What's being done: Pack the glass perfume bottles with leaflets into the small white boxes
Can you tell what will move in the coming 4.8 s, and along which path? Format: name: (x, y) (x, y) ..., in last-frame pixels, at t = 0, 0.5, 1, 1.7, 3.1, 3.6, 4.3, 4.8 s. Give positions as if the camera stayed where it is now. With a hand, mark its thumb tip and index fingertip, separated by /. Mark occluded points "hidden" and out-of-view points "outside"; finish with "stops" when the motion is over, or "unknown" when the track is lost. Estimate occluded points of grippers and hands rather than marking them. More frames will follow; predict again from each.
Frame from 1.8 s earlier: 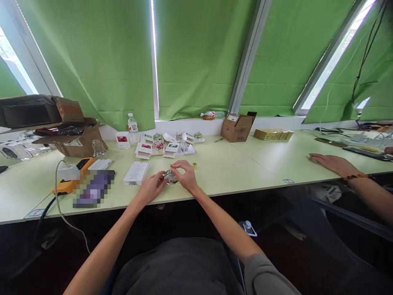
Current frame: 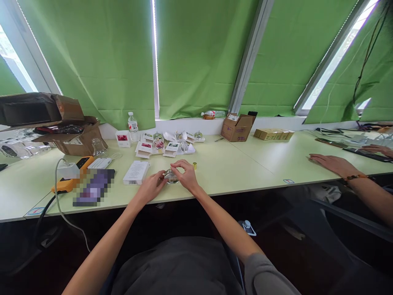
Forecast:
gold perfume cap: (195, 166) (195, 166) (195, 166) hidden (191, 162) (182, 169) (180, 168) (178, 167)
right hand: (173, 168)/(171, 168) (172, 168)/(172, 169) (172, 166)/(172, 168) (179, 161)/(176, 162) (189, 166)/(188, 161) (182, 169)/(182, 167) (180, 170)/(179, 166) (177, 170)/(176, 165)

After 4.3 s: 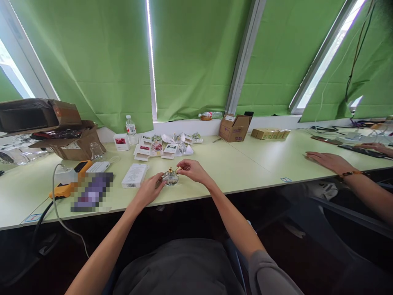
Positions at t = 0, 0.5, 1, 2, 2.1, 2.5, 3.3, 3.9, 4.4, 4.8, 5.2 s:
gold perfume cap: (178, 170) (176, 169) (175, 169) (177, 165) (176, 165) (173, 164) (172, 165) (170, 166) stops
right hand: (178, 172)/(177, 168) (175, 172)/(174, 167) (175, 172)/(174, 166) (176, 167)/(177, 163) (176, 167)/(177, 162) (175, 165)/(173, 160) (172, 168)/(170, 163) (171, 169)/(168, 166) stops

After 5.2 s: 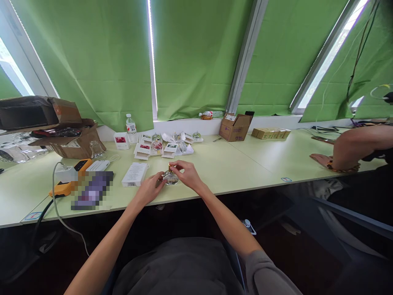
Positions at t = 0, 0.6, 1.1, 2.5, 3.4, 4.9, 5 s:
clear glass perfume bottle: (171, 178) (170, 178) (171, 178) (171, 178) (170, 176) (191, 163) (191, 163)
gold perfume cap: (171, 167) (170, 167) (171, 167) (170, 168) (172, 167) (194, 156) (194, 156)
left hand: (166, 181)/(166, 175) (166, 181)/(166, 175) (166, 181)/(167, 175) (167, 181)/(167, 176) (166, 181)/(167, 174) (161, 177)/(161, 172) (156, 174)/(155, 168)
right hand: (172, 168)/(168, 165) (172, 169)/(169, 166) (172, 169)/(169, 167) (170, 169)/(170, 169) (171, 176)/(170, 167) (193, 162)/(193, 152) (193, 162)/(193, 151)

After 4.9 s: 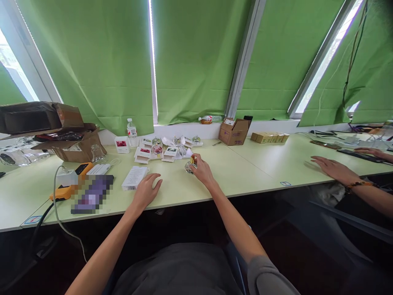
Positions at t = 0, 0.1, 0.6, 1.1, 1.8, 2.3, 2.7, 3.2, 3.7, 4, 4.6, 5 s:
small white printed box: (134, 177) (134, 177) (139, 174) (151, 172) (165, 171) (165, 174) stops
left hand: (161, 181)/(161, 176) (156, 178)/(155, 172) (143, 181)/(130, 174) (151, 182)/(144, 167) (166, 184)/(157, 164) (162, 179)/(156, 164) (160, 177)/(155, 164) (162, 179)/(156, 164) (161, 180)/(161, 170) (162, 180)/(160, 173) (160, 176)/(160, 169) (161, 177)/(160, 168)
right hand: (193, 166)/(192, 156) (192, 166)/(193, 155) (192, 162)/(193, 153) (189, 160)/(187, 158) (169, 177)/(171, 175) (171, 177)/(171, 172) (173, 177)/(172, 173) (174, 174)/(172, 163) (173, 175)/(170, 172) (172, 176)/(169, 173) (169, 179)/(168, 169) (169, 175)/(168, 169)

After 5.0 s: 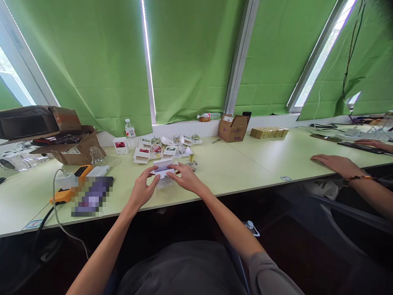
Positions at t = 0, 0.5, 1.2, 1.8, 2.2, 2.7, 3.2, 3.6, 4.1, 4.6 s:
clear glass perfume bottle: (192, 166) (192, 166) (192, 166) (190, 166) (190, 167) (190, 166) (189, 167) (187, 164) (183, 159) (177, 162)
right hand: (168, 175)/(167, 168) (169, 176)/(168, 163) (173, 169)/(170, 158) (190, 161)/(194, 152) (189, 164)/(191, 161) (190, 166)/(192, 162) (190, 167)/(192, 166) (187, 164)/(189, 160) (183, 160)/(188, 155) (180, 166)/(182, 159)

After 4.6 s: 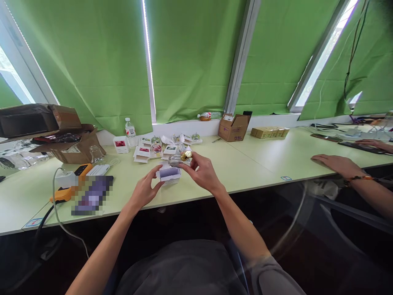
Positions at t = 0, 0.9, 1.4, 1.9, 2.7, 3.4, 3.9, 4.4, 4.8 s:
clear glass perfume bottle: (177, 161) (173, 167) (171, 170) (170, 174) (163, 181) stops
gold perfume cap: (186, 155) (180, 162) (177, 163) (176, 166) (171, 176) (171, 182) stops
small white printed box: (170, 174) (170, 175) (169, 175) (166, 177) (161, 182) stops
left hand: (162, 182)/(162, 166) (163, 183)/(157, 162) (168, 184)/(169, 176) (166, 186)/(168, 179) (168, 189)/(166, 180) (167, 187)/(167, 182) stops
right hand: (181, 165)/(182, 158) (176, 171)/(177, 161) (175, 173)/(175, 165) (176, 177)/(175, 169) (170, 186)/(167, 177) (170, 188)/(165, 180) (169, 187)/(163, 180) stops

